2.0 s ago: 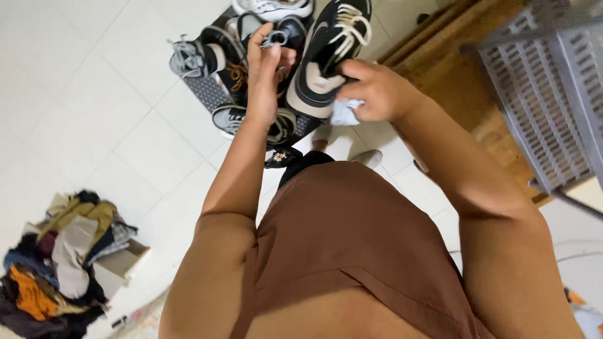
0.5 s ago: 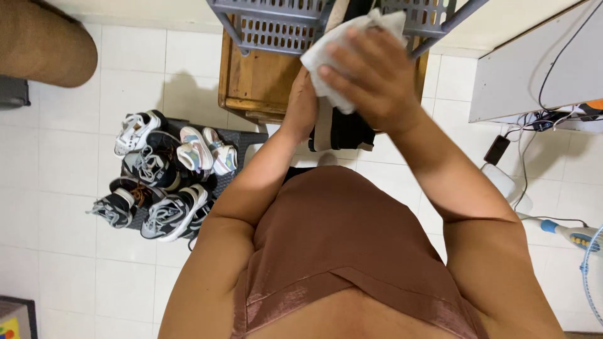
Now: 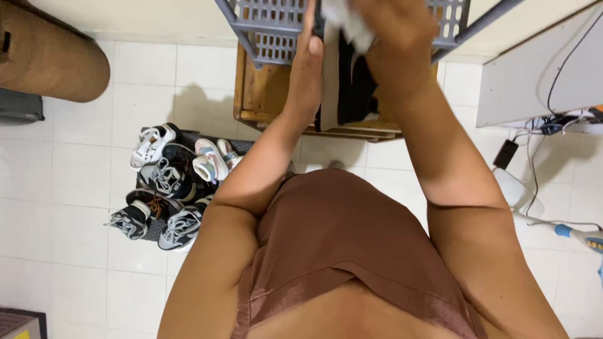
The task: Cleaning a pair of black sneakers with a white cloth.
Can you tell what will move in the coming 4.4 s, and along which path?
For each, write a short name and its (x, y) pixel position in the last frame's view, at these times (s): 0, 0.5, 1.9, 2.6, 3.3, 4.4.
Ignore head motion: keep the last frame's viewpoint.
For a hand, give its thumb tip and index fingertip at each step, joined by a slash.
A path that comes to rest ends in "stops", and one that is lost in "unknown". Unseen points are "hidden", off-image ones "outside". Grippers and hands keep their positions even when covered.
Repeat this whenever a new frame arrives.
black sneaker with beige sole and laces: (347, 61) (346, 43) (334, 21) (341, 29) (358, 50) (347, 31)
white cloth: (347, 21) (340, 7) (354, 46) (343, 15) hidden hidden
left hand: (314, 46)/(313, 2) outside (291, 6)/outside (309, 19)/outside (320, 44)/(325, 31) outside
right hand: (369, 9)/outside outside (347, 71)/(336, 60) (353, 18)/(338, 11) unknown

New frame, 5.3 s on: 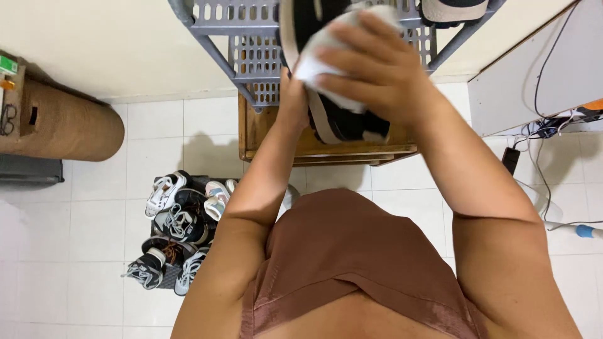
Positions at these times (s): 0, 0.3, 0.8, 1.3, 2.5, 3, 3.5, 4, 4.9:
black sneaker with beige sole and laces: (334, 66) (334, 76) (329, 93) (307, 81) (309, 65) (314, 64) (323, 63) (311, 58) (313, 38)
white cloth: (337, 55) (369, 28) (345, 17) (324, 7) (370, 5) (373, 93) (352, 69) (341, 80) (332, 72)
left hand: (302, 61)/(315, 51) (307, 75)/(311, 60) (304, 89)/(310, 63) (270, 72)/(318, 51) (275, 63)/(298, 50) (277, 62)/(299, 49) (287, 64)/(307, 44) (285, 62)/(275, 28) (275, 37)/(252, 12)
right hand: (339, 71)/(325, 68) (371, 24)/(369, 11) unknown

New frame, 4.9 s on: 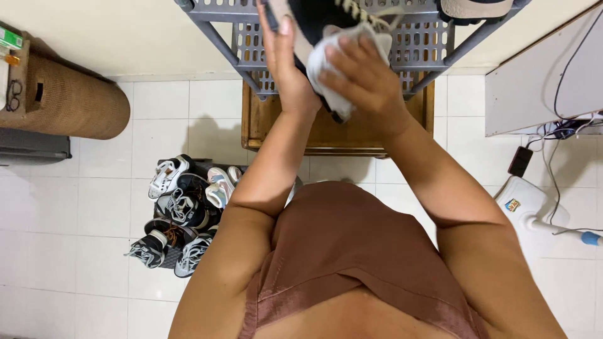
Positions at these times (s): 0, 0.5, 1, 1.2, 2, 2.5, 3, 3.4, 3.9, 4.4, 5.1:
black sneaker with beige sole and laces: (322, 28) (297, 29) (304, 42) (308, 39) (313, 48) (340, 72) (330, 75) (315, 64) (311, 74) (290, 68) (289, 71)
white cloth: (341, 66) (341, 80) (360, 77) (344, 82) (386, 86) (369, 19) outside (384, 77) (362, 42) (323, 62) (340, 86)
left hand: (283, 26)/outside (227, 32)/(249, 2) (244, 28)/(277, 5) (261, 31)/(277, 11) (269, 32)/outside (295, 55)/(320, 42) (278, 62)/(308, 41) (267, 52)/(289, 31) (262, 59)/(304, 34) (240, 48)/(275, 21) (237, 49)/(285, 12)
right hand: (331, 80)/(325, 73) (330, 99)/(327, 95) (351, 98)/(348, 91) (344, 110)/(332, 110) (373, 109)/(374, 100) (362, 20)/(364, 10) outside (371, 81)/(372, 73) (354, 40)/(354, 33) (326, 78)/(323, 70) (346, 111)/(339, 94)

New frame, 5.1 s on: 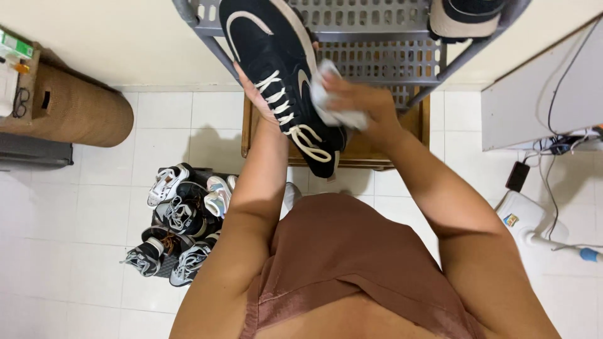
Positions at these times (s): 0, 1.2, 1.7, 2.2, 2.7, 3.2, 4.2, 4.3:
black sneaker with beige sole and laces: (285, 83) (323, 85) (335, 88) (340, 82) (316, 64) (301, 77) (298, 92) (301, 95)
white cloth: (333, 97) (357, 92) (336, 43) (345, 79) (351, 106) (361, 99) (324, 93) (355, 88)
left hand: (235, 62)/(281, 28) (290, 75)/(303, 61) (288, 63)/(316, 55) (299, 55)/(309, 33) (254, 46)/(268, 24) (234, 67)/(258, 43) (280, 85)/(311, 79) (279, 87)/(309, 81)
right hand: (338, 121)/(332, 105) (359, 109)/(357, 101) (334, 54)/(329, 44) unknown

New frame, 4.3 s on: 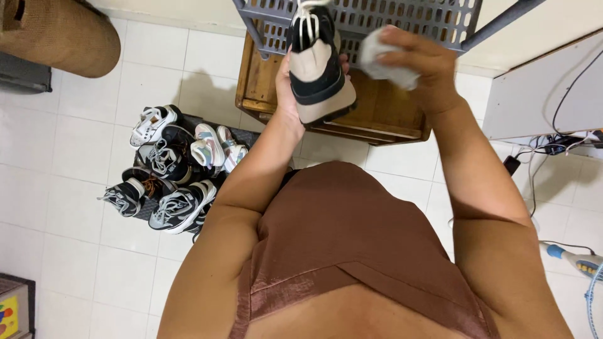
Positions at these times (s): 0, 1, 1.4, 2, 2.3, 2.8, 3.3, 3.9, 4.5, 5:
black sneaker with beige sole and laces: (317, 58) (311, 76) (307, 82) (294, 66) (316, 76) (331, 63) (346, 68) (353, 58) (360, 52) (361, 37)
white cloth: (384, 58) (350, 63) (334, 76) (329, 88) (361, 11) (356, 45) outside outside outside hidden
left hand: (294, 46)/(328, 43) (319, 75)/(334, 61) (354, 53)/(375, 57) (272, 59)/(297, 53) (295, 80)/(325, 69) (320, 81)/(322, 61) (334, 94)/(338, 64) (329, 72)/(337, 44) (325, 44)/(334, 22) (328, 39)/outside
right hand: (373, 74)/(376, 64) (342, 82)/(340, 72) (339, 82)/(330, 77) (338, 96)/(327, 83) (367, 18)/(352, 2) (353, 76)/(345, 65) (367, 2)/outside outside (382, 5)/outside unknown

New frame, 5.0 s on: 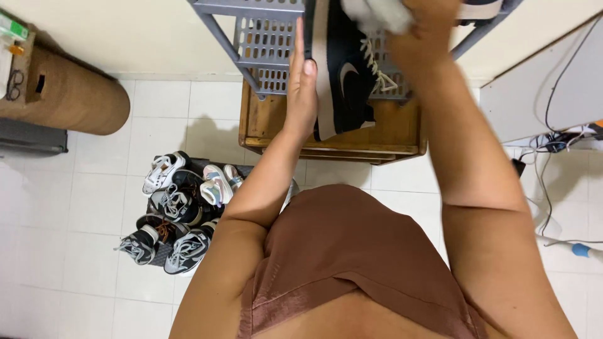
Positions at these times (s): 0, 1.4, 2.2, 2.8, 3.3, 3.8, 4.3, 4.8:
black sneaker with beige sole and laces: (341, 64) (319, 57) (316, 57) (332, 75) (336, 83) (334, 82) (326, 64) (316, 45)
white cloth: hidden (356, 124) (351, 86) (382, 33) (360, 46) (362, 45) (363, 44) (335, 73)
left hand: (312, 69)/(300, 29) (283, 52)/(258, 29) (295, 54)/(276, 28) (306, 77)/(294, 52) (311, 85)/(309, 63) (304, 85)/(309, 60) (299, 63)/(293, 33) (290, 51)/(277, 28)

